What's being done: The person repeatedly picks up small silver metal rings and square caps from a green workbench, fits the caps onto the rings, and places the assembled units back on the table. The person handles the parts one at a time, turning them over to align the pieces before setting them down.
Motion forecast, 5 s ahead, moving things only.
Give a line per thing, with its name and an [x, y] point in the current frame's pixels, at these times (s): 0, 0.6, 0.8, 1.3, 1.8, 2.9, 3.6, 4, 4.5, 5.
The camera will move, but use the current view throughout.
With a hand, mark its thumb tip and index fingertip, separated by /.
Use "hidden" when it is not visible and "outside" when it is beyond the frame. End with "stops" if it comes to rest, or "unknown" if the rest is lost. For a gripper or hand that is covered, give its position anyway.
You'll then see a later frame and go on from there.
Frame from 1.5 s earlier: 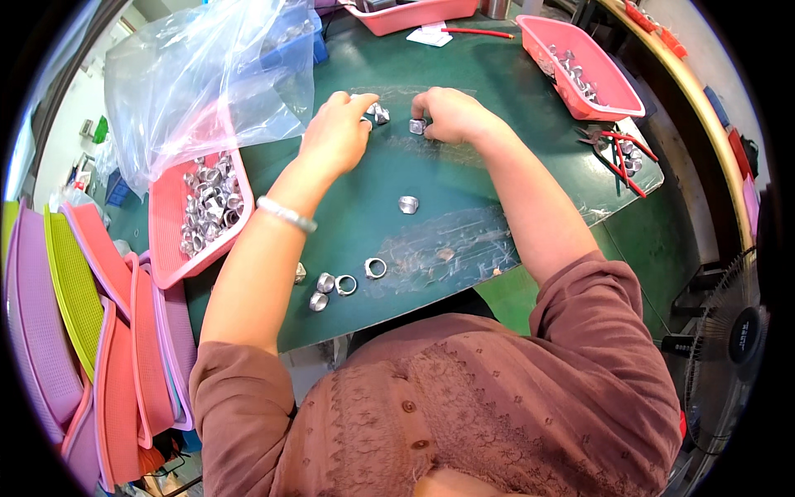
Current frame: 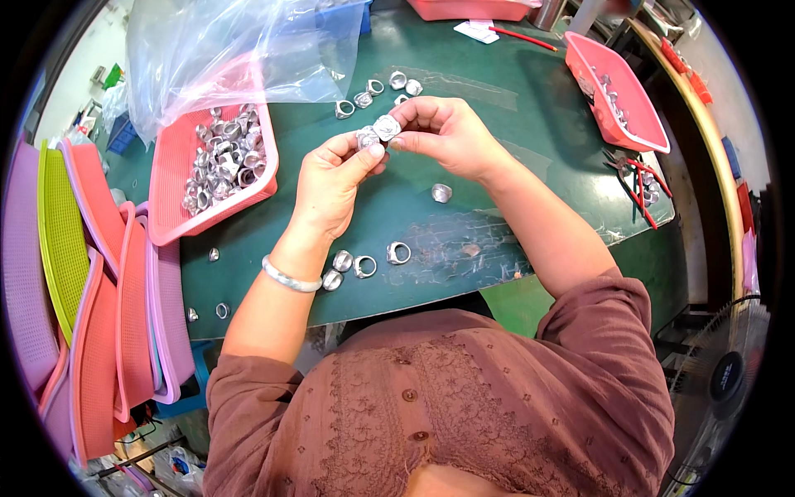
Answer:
silver square-faced ring: [386, 127] [378, 137] [376, 140] hidden hidden hidden hidden hidden hidden hidden
silver square-faced ring: [401, 101] [401, 101] [401, 101] [401, 101] [403, 102] [368, 134] [376, 144] [373, 143] [357, 149] [361, 144]
silver square-faced ring: [414, 87] [414, 87] [414, 87] [414, 87] [429, 83] [407, 116] [393, 124] [390, 123] [410, 176] [411, 177]
left hand: [377, 145]/[381, 137] [369, 143]/[375, 142] [365, 142]/[373, 141] [234, 116]/[221, 115] [403, 111]/[383, 105] [367, 134]/[370, 114] [378, 141]/[383, 125] [374, 141]/[378, 126] [364, 145]/[367, 138] [364, 144]/[372, 134]
right hand: [397, 142]/[388, 130] [389, 157]/[388, 144] [390, 155]/[390, 143] [433, 99]/[414, 77] [429, 98]/[424, 81] [407, 136]/[401, 127] [400, 139]/[389, 133] [399, 134]/[388, 137] [416, 164]/[415, 158] [403, 76]/[405, 77]

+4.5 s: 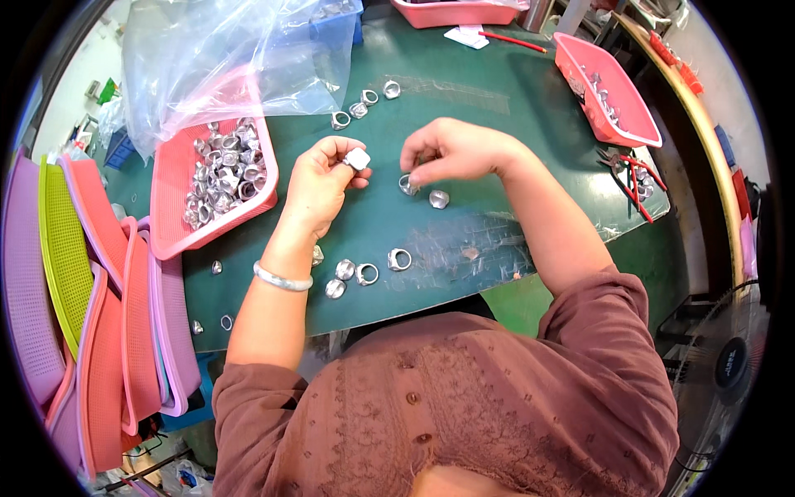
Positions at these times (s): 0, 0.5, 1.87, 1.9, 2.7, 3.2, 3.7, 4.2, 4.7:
silver square-faced ring: [358, 109] [358, 109] [358, 109] [358, 109] [372, 144] [377, 144] [371, 173] [364, 177] [357, 184]
silver square-faced ring: [369, 97] [369, 97] [369, 97] [369, 97] [391, 129] [415, 142] [410, 171] [394, 186] [392, 189]
left hand: [362, 155]/[365, 148] [363, 154]/[370, 144] [202, 146]/[202, 128] [202, 149]/[202, 128] [365, 150]/[367, 138] [375, 145]/[384, 144] [361, 175]/[382, 164] [345, 182]/[375, 176] [351, 195]/[370, 193]
right hand: [414, 172]/[413, 166] [398, 85]/[400, 86] [383, 101]/[379, 74] [380, 105]/[374, 77] [401, 141]/[383, 117] [423, 155]/[406, 101] [423, 175]/[400, 115] [412, 187]/[388, 134] [408, 186]/[389, 137]

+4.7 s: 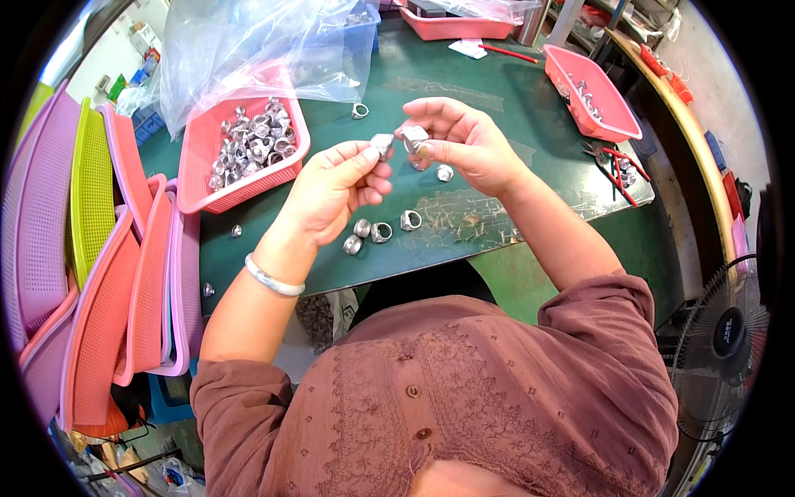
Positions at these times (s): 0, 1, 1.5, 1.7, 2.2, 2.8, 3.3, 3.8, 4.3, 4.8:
silver square-faced ring: [418, 164] [418, 164] [418, 164] [418, 164] [418, 164] [418, 164] [418, 164] [418, 164] [416, 196] [393, 202]
silver square-faced ring: [381, 145] [377, 182] stops
silver square-faced ring: [414, 137] [446, 139] [436, 168] [423, 179] hidden hidden hidden hidden hidden hidden
silver square-faced ring: [360, 111] [372, 109] [388, 163] [385, 179] [279, 157] hidden hidden hidden hidden hidden
silver square-faced ring: [445, 173] [445, 173] [445, 173] [445, 173] [445, 173] [445, 173] [445, 173] [437, 195] [441, 196] [445, 198]
left hand: [375, 156]/[389, 158] [381, 117]/[370, 110] [393, 186]/[375, 131] [387, 199]/[371, 142] [299, 161]/[282, 123] [339, 245]/[322, 200] [386, 247]/[369, 191] [402, 238]/[387, 187] [407, 195]/[412, 190] [376, 188]/[377, 180]
right hand: [423, 146]/[407, 112] [455, 150]/[438, 115] [443, 182]/[429, 135] [432, 195]/[417, 145] [365, 187]/[354, 161] [421, 165]/[405, 136] [434, 192]/[409, 162] [441, 203]/[421, 173] [453, 205]/[444, 169] [455, 199]/[443, 173]

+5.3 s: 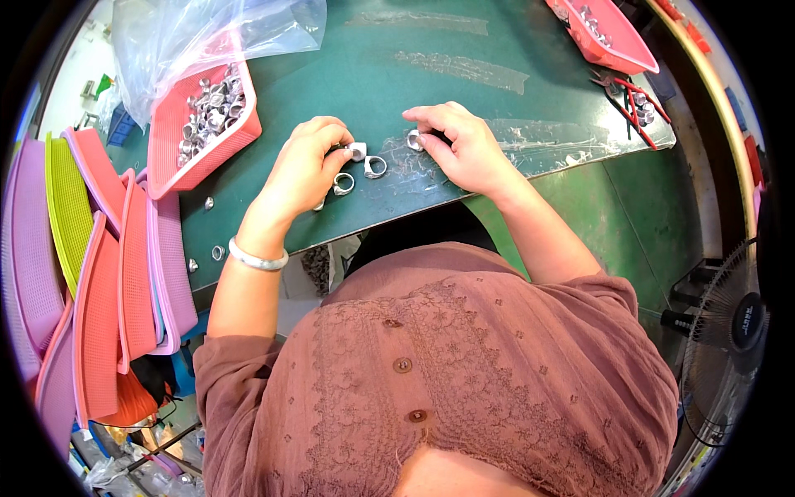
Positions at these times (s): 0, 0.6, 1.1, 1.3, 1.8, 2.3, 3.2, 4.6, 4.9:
silver square-faced ring: [356, 152] hidden hidden hidden hidden hidden [380, 161] [362, 154] [360, 155]
silver square-faced ring: [415, 140] hidden hidden hidden hidden [391, 157] [429, 143] [384, 143] [382, 145]
left hand: [343, 152]/[348, 141] [372, 193]/[354, 122] [399, 173]/[389, 131] [395, 164]/[393, 139] [386, 162]/[383, 137] [364, 189]/[349, 146] [369, 167]/[373, 153] [366, 153]/[377, 132] [363, 150]/[374, 134]
right hand: [427, 138]/[411, 118] [384, 174]/[362, 131] [402, 160]/[375, 110] [400, 148]/[377, 114] [401, 142]/[379, 120] [403, 154]/[386, 131] [443, 152]/[440, 131] [401, 160]/[406, 104] [396, 162]/[406, 95]

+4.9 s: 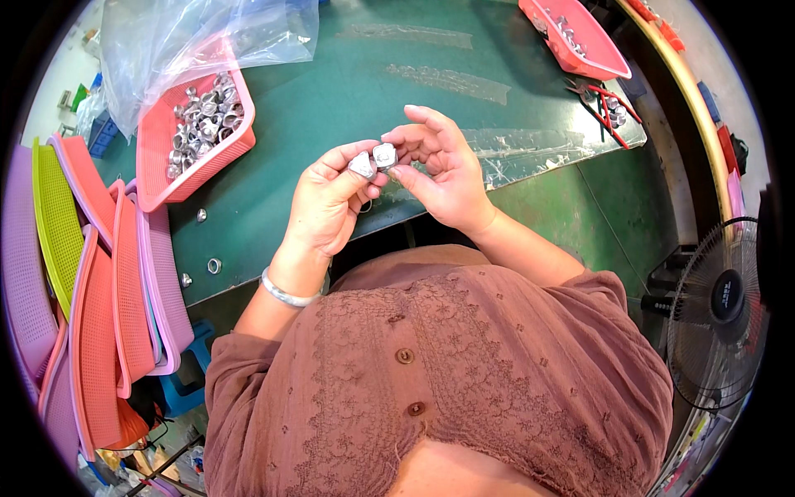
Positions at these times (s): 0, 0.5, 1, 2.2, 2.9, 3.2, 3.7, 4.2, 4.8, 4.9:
right hand: [396, 172]/[407, 109] [397, 171]/[403, 111] [399, 170]/[401, 114] [382, 174]/[396, 121] [387, 174]/[398, 118] [402, 159]/[401, 116] [399, 159]/[391, 119] [397, 164]/[391, 121] [399, 155]/[391, 127] [398, 153]/[390, 126]

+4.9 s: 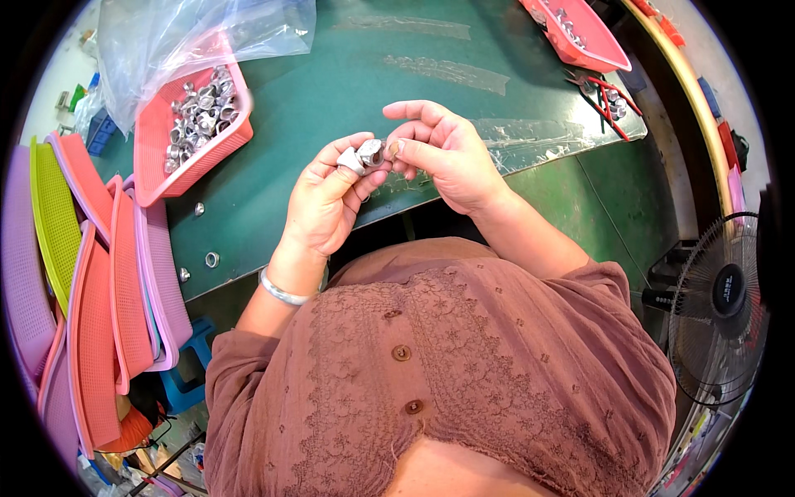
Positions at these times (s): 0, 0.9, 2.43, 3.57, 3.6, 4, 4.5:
silver square-faced ring: [352, 160] [327, 159] [268, 188] [297, 184] [297, 184] [301, 184] [306, 185]
silver square-faced ring: hidden hidden [328, 170] [311, 173] [312, 173] [317, 171] [319, 168]
silver square-faced ring: [370, 152] [349, 154] [292, 142] [279, 146] stops
left hand: [355, 157]/[368, 137] [325, 154]/[346, 144] [272, 188]/[275, 162] [296, 183]/[292, 160] [296, 183]/[294, 161] [300, 183]/[300, 175] [309, 181]/[313, 161]
right hand: [396, 143]/[388, 116] [362, 146]/[351, 110] [294, 133]/[275, 122] [319, 164]/[293, 147] [320, 163]/[294, 146] [323, 159]/[303, 143] [326, 152]/[307, 139]

